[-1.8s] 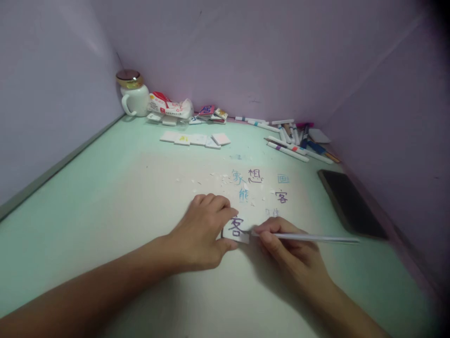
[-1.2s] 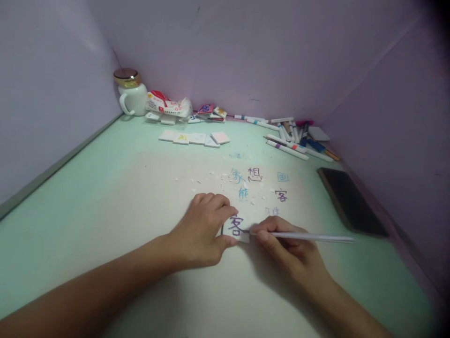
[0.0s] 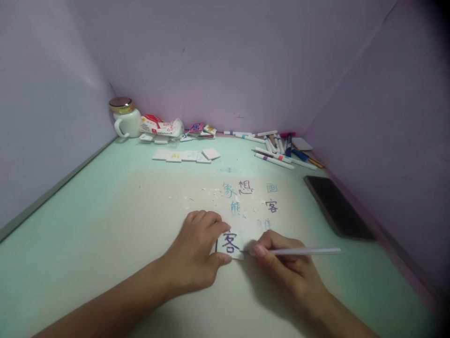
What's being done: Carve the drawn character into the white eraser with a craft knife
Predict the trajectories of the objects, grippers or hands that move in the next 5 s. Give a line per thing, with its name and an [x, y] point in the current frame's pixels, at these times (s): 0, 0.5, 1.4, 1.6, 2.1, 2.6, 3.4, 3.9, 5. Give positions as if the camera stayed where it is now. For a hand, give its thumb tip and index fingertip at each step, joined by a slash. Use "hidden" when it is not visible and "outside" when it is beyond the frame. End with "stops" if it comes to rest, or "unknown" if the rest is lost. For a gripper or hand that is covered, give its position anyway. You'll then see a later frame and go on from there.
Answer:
silver craft knife: [290, 252] [307, 246] [299, 239] [285, 243] [283, 248] [283, 249] [286, 247] [306, 247] [260, 242]
left hand: [223, 254]/[231, 235] [222, 252]/[227, 232] [228, 259]/[229, 225] [229, 257]/[230, 228] [227, 256]/[231, 232] [228, 258]/[232, 232] [227, 257]/[231, 231] [231, 255]/[229, 225] [230, 257]/[225, 230]
right hand: [255, 244]/[263, 265] [270, 233]/[269, 253] [263, 231]/[263, 239] [252, 242]/[254, 248] [248, 247]/[252, 252] [248, 247]/[251, 253] [250, 244]/[258, 254] [266, 236]/[264, 239] [268, 248]/[263, 249]

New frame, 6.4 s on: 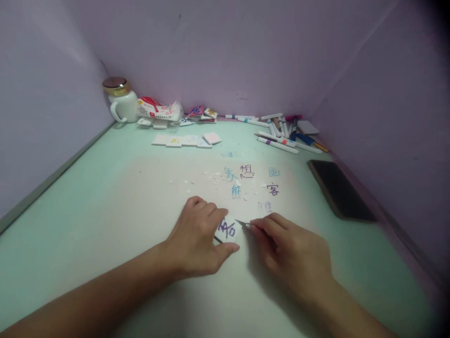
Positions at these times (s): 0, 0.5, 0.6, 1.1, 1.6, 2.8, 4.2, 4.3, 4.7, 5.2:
silver craft knife: [253, 227] [253, 228] [252, 228] [251, 227] [250, 230] [250, 241] [268, 216] [267, 215] [267, 222] [259, 229]
right hand: [258, 227]/[253, 230] [257, 226]/[259, 238] [258, 227]/[259, 237] [259, 232]/[259, 239] [258, 235]/[257, 241] [258, 240]/[256, 247] [266, 212]/[260, 212] [266, 213]/[260, 212] [263, 221]/[257, 219] [256, 227]/[251, 228]

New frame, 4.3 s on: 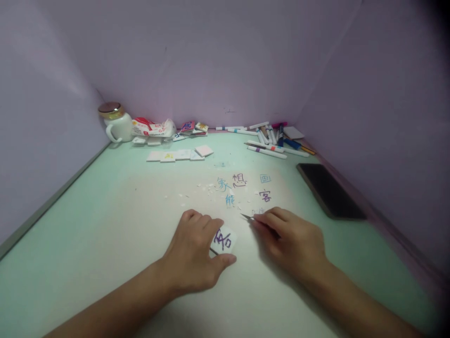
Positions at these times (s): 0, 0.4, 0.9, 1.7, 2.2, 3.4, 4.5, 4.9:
silver craft knife: [262, 223] [261, 230] [254, 238] [250, 231] [253, 236] [258, 231] stops
left hand: [230, 255]/[224, 232] [232, 254]/[224, 232] [231, 254]/[224, 233] [217, 245]/[225, 221] [217, 244]/[227, 222] [218, 242]/[224, 222] stops
right hand: [260, 221]/[255, 221] [257, 230]/[252, 229] [252, 236]/[247, 238] [256, 231]/[249, 233] [253, 236]/[250, 239] [254, 229]/[253, 234] [250, 230]/[250, 235] [250, 231]/[251, 236]

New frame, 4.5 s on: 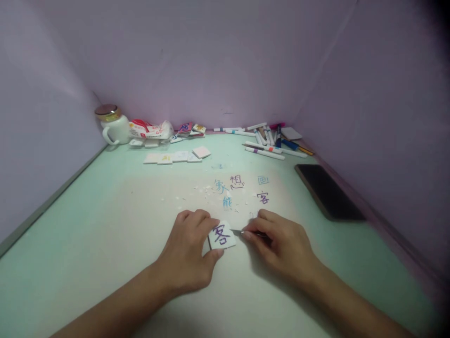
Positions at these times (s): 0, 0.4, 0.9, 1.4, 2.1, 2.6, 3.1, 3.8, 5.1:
silver craft knife: [254, 235] [254, 234] [254, 235] [257, 238] [258, 239] [259, 240] [266, 222] [254, 237] [252, 232]
left hand: [216, 245]/[219, 225] [216, 245]/[219, 225] [217, 245]/[219, 225] [217, 245]/[219, 225] [218, 246]/[220, 228] [218, 247]/[219, 228] [215, 242]/[219, 225] [220, 249]/[227, 230] [217, 250]/[223, 226]
right hand: [247, 232]/[247, 237] [247, 233]/[248, 238] [247, 235]/[250, 241] [249, 235]/[253, 244] [250, 236]/[256, 246] [251, 239]/[255, 248] [259, 217]/[260, 228] [246, 239]/[242, 248] [252, 233]/[246, 231]

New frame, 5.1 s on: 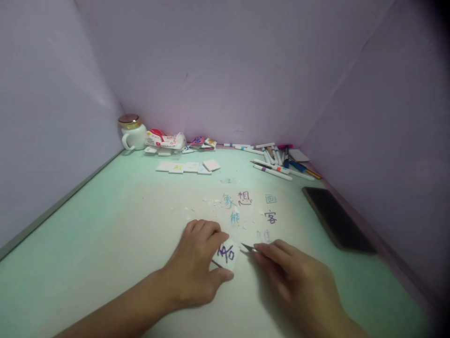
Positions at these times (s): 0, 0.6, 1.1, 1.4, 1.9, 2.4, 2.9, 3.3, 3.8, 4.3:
silver craft knife: [259, 252] [261, 256] [261, 255] [259, 254] [259, 256] [259, 257] [257, 256] [256, 256] [257, 261] [258, 264]
left hand: [223, 267]/[230, 242] [235, 275]/[231, 250] [235, 273]/[231, 251] [235, 275]/[231, 250] [234, 276]/[229, 250] [236, 277]/[229, 254] [235, 278]/[229, 252] [236, 279]/[230, 253] stops
right hand: [260, 253]/[252, 250] [258, 253]/[252, 251] [255, 252]/[250, 249] [254, 251]/[252, 251] [252, 252]/[253, 257] [252, 253]/[254, 261] [252, 254]/[252, 261] [252, 254]/[253, 261] [253, 256]/[251, 266] [253, 260]/[253, 269]

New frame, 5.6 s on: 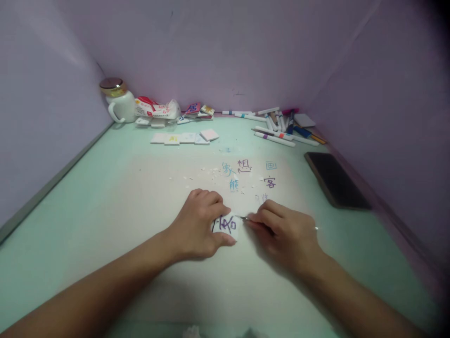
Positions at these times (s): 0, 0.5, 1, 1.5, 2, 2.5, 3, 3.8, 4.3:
white square eraser with a purple character: [226, 224] [228, 225] [237, 232] [231, 228] stops
silver craft knife: [255, 221] [281, 211] [262, 210] [266, 219] [266, 227] [264, 227] [259, 226] stops
left hand: [236, 243]/[230, 217] [238, 235]/[234, 213] [243, 241]/[245, 220] [235, 243]/[235, 218] [237, 242]/[238, 221] stops
right hand: [253, 218]/[252, 223] [256, 212]/[257, 209] [250, 209]/[253, 233] [263, 216]/[253, 218] [264, 228]/[257, 227] [258, 225]/[254, 226] [258, 225]/[259, 233] stops

